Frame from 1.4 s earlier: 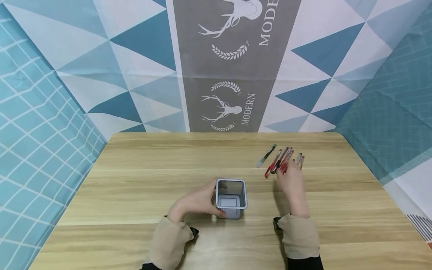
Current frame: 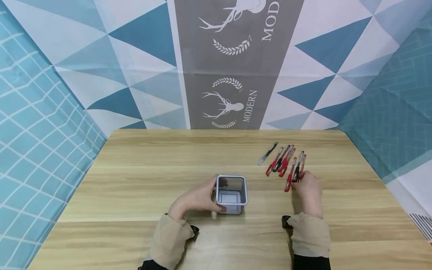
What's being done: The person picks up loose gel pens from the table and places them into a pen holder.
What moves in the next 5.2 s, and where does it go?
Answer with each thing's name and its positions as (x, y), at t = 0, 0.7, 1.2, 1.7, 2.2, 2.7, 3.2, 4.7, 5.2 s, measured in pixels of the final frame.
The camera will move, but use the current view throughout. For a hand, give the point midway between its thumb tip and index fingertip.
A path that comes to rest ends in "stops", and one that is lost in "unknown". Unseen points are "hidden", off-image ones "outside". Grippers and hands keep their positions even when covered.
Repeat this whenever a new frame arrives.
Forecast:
red gel pen: (302, 168) (302, 170) (306, 170) (309, 170) (311, 168) (313, 167) (313, 167) (317, 170) (318, 163)
right hand: (295, 183) (298, 191) (303, 189) (306, 186) (311, 184) (315, 180) (317, 176) (326, 163) (330, 157)

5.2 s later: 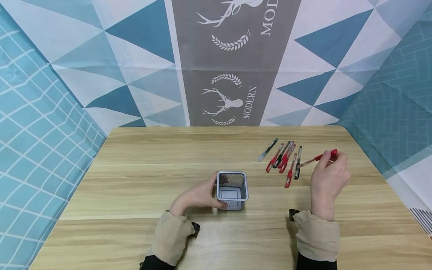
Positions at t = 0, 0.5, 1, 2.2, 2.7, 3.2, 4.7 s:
red gel pen: (317, 158) (307, 158) (291, 161) (257, 164) (246, 172) (243, 177) (241, 180)
right hand: (330, 153) (327, 146) (308, 144) (265, 147) (246, 156) (240, 162) (239, 166)

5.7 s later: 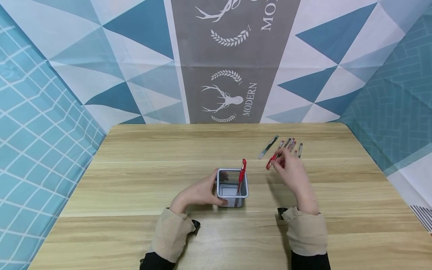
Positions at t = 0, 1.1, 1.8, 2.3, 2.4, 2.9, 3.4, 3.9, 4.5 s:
red gel pen: hidden (291, 167) (292, 166) (294, 165) (294, 164) (299, 161) (303, 157) stops
right hand: (271, 159) (286, 184) (288, 185) (293, 182) (294, 181) (300, 172) (308, 161) (310, 152) (313, 148)

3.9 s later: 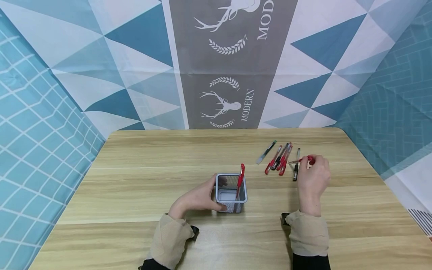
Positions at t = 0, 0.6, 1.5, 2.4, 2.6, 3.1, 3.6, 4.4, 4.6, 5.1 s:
red gel pen: (301, 160) (301, 161) (296, 163) (289, 165) (289, 166) (291, 172) (286, 181) (261, 169) (254, 171) (243, 177)
right hand: (307, 157) (310, 152) (309, 149) (300, 149) (299, 148) (300, 146) (297, 146) (270, 149) (259, 152) (241, 158)

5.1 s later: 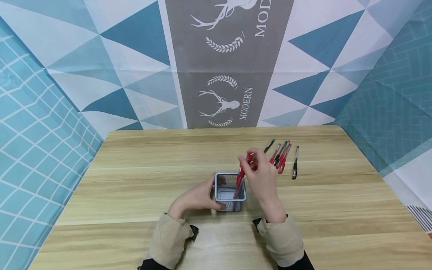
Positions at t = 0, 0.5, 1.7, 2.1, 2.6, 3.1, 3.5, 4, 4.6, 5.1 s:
right hand: (239, 157) (231, 161) (228, 164) (240, 156) (272, 152) (286, 166) (286, 173) (286, 175) (290, 180) (293, 186)

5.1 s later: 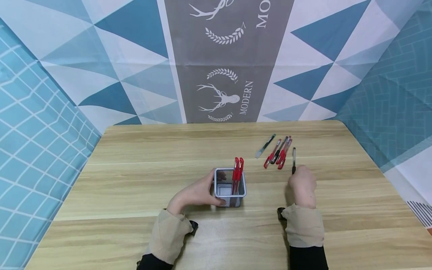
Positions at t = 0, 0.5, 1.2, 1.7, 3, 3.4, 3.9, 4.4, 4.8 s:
black gel pen: (294, 162) (295, 162) (300, 159) (299, 160) (289, 151) (276, 152) (254, 157) (234, 168) (227, 175)
right hand: (294, 182) (297, 181) (310, 169) (316, 163) (315, 144) (306, 141) (280, 144) (245, 152) (231, 158)

